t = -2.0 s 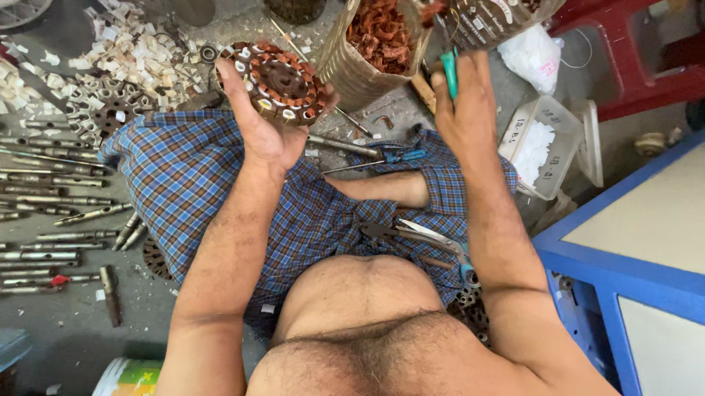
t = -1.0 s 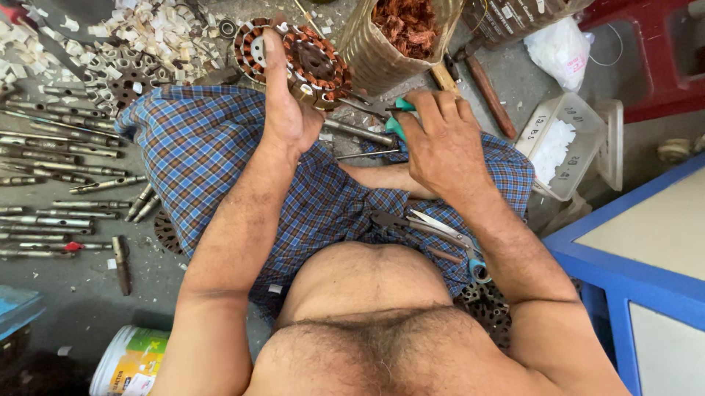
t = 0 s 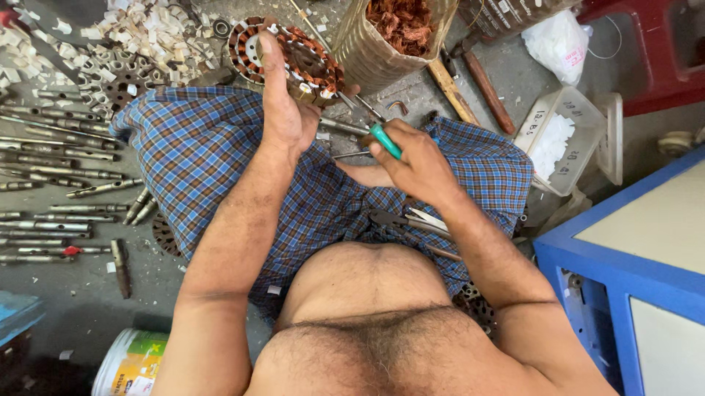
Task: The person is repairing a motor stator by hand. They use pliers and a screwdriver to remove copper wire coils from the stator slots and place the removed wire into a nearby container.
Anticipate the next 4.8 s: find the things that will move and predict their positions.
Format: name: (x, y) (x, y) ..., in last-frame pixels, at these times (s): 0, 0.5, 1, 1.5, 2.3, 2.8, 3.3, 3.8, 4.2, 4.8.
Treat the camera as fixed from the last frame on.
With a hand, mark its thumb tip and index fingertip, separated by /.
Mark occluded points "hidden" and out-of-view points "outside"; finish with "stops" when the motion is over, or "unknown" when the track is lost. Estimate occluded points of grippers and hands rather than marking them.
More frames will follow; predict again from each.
green-handled pliers: (371, 126) (372, 125) (418, 108) (480, 31) (388, 122) (376, 129) (374, 124) (361, 132) (384, 116) (454, 29)
left hand: (259, 49)/(316, 29) (290, 65)/(300, 26) (254, 55)/(326, 24) (251, 35)/(297, 34) (268, 45)/(323, 37) (267, 52)/(326, 47) (265, 51)/(320, 46) (265, 56)/(317, 51) (291, 61)/(325, 36) (281, 46)/(327, 48)
right hand: (371, 150)/(371, 144) (363, 148)/(376, 139) (420, 120)/(407, 136) (474, 63)/(484, 39) (395, 146)/(395, 128) (373, 151)/(382, 135) (374, 149)/(382, 130) (353, 153)/(355, 154) (384, 128)/(377, 142) (455, 47)/(467, 47)

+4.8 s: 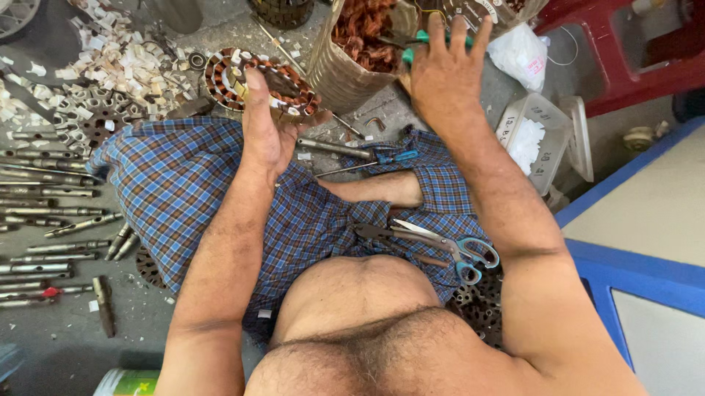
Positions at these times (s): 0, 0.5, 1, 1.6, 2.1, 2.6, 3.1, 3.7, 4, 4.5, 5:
green-handled pliers: (416, 46) (380, 125) (351, 140) (349, 133) (431, 80) (444, 59) (360, 129) (350, 139) (345, 142) (342, 144) (433, 55)
left hand: (249, 77)/(296, 73) (209, 72)/(304, 67) (225, 73)/(297, 66) (239, 88)/(302, 70) (228, 86)/(305, 71) (212, 71)/(286, 62) (231, 74)/(297, 69) (243, 78)/(295, 74) (236, 81)/(298, 79) (251, 82)/(296, 72) (227, 79)/(290, 56)
right hand: (419, 63)/(431, 62) (395, 145)/(385, 125) (355, 168)/(358, 162) (352, 159)/(359, 142) (415, 97)/(408, 104) (456, 92)/(450, 69) (380, 146)/(372, 124) (357, 165)/(362, 144) (346, 166)/(351, 148) (338, 162)/(352, 152) (425, 76)/(436, 66)

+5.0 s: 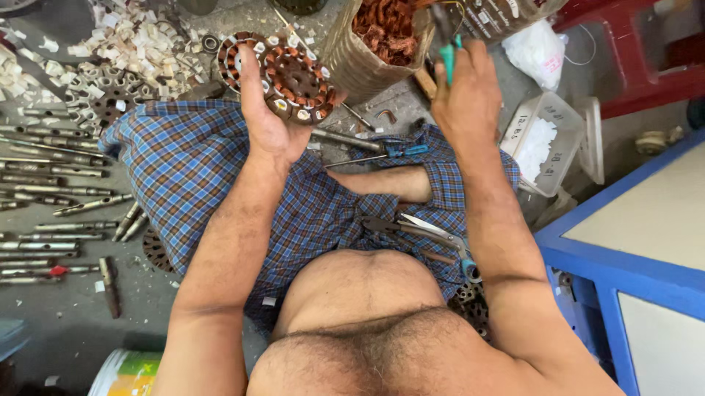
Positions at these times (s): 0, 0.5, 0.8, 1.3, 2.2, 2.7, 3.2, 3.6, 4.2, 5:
green-handled pliers: (448, 46) (411, 96) (373, 122) (356, 130) (354, 130) (351, 135) (360, 141) (453, 34) (423, 80) (366, 119)
left hand: (238, 60)/(302, 40) (243, 53)/(312, 53) (238, 54)/(304, 44) (252, 64)/(298, 53) (239, 63)/(298, 55) (258, 67)/(302, 53) (248, 64)/(308, 45) (231, 53)/(298, 37) (232, 48)/(304, 54) (258, 54)/(305, 48)
right hand: (439, 67)/(450, 58) (427, 121)/(420, 98) (390, 140)/(384, 120) (361, 155)/(370, 138) (353, 150)/(359, 135) (348, 156)/(349, 145) (354, 160)/(347, 164) (444, 64)/(447, 42) (423, 103)/(421, 83) (374, 136)/(380, 115)

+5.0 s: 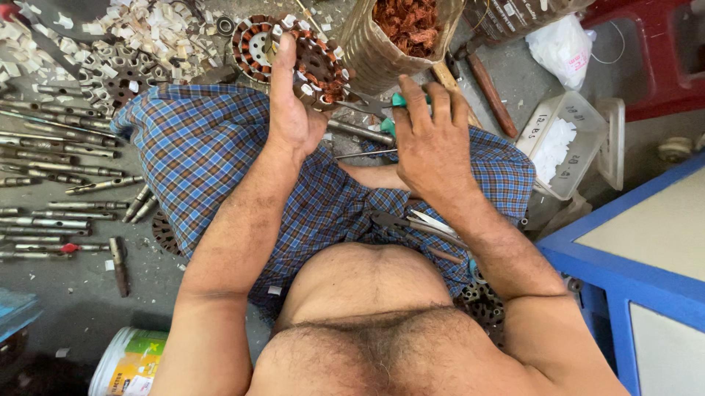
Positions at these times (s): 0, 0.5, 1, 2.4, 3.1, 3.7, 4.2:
copper-wound motor stator: (314, 66) (313, 66) (314, 67) (292, 61) (298, 52) (299, 55) (306, 75)
green-handled pliers: (386, 113) (382, 116) (368, 124) (438, 126) (424, 128) stops
left hand: (282, 42)/(329, 38) (280, 43)/(325, 37) (287, 52)/(331, 48) (232, 39)/(284, 24) (237, 31)/(291, 15) (229, 38)/(299, 7) (276, 60)/(280, 38)
right hand: (394, 132)/(400, 110) (393, 135)/(401, 112) (359, 141)/(372, 134) (435, 133)/(449, 128) (394, 50)/(385, 23) (404, 51)/(407, 28) (422, 58)/(435, 56)

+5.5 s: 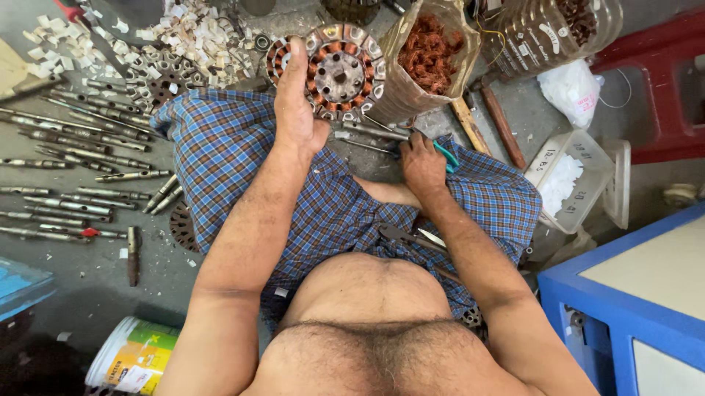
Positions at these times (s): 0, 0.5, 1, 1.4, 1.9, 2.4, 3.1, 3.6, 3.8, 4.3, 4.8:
copper-wound motor stator: (340, 73) (349, 89) (354, 97) (359, 100) (366, 112) (368, 129) (369, 137) stops
blue-handled screwdriver: (380, 150) (446, 168) (554, 173) (472, 154) (475, 153) (470, 163) stops
left hand: (294, 53)/(311, 45) (332, 66)/(339, 65) (338, 71)/(343, 69) (338, 75)/(344, 71) (362, 93)/(362, 85) (382, 133)/(380, 113) (389, 116)/(379, 108) (390, 117)/(383, 110) (389, 116)/(386, 112) (390, 113)/(383, 108) (396, 125)/(387, 109)
right hand: (405, 150)/(406, 150) (445, 166)/(444, 154) (581, 183)/(549, 159) (487, 180)/(480, 153) (490, 176)/(477, 150) (482, 180)/(464, 161) (460, 181)/(451, 161) (467, 180)/(460, 160) (479, 181)/(473, 160) (478, 176)/(471, 159) (469, 180)/(465, 160)

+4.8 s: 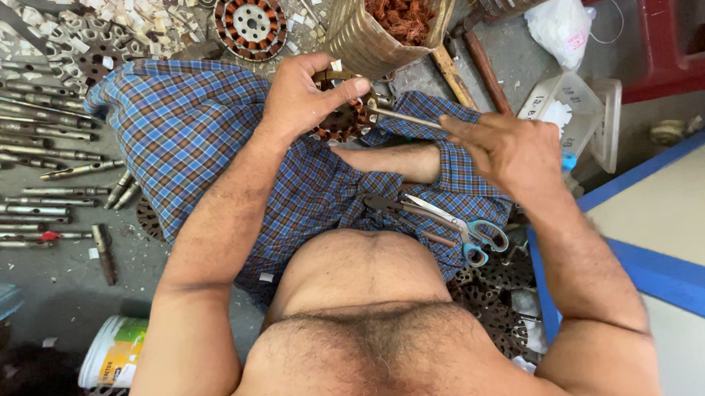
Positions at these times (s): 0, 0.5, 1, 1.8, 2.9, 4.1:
copper-wound motor stator: (340, 106) (345, 111) (349, 131) (347, 126) (375, 62) (280, 23)
blue-handled screwdriver: (452, 130) (444, 140) (456, 145) (452, 142) (433, 124) (452, 112)
left hand: (366, 87)/(356, 69) (374, 109)/(346, 90) (380, 104)/(358, 108) (383, 114)/(356, 101) (344, 67)/(353, 51) (257, 18)/outside
right hand: (451, 143)/(447, 121) (437, 147)/(419, 126) (452, 157)/(445, 142) (452, 153)/(446, 133) (441, 145)/(441, 126) (417, 237)/(420, 217)

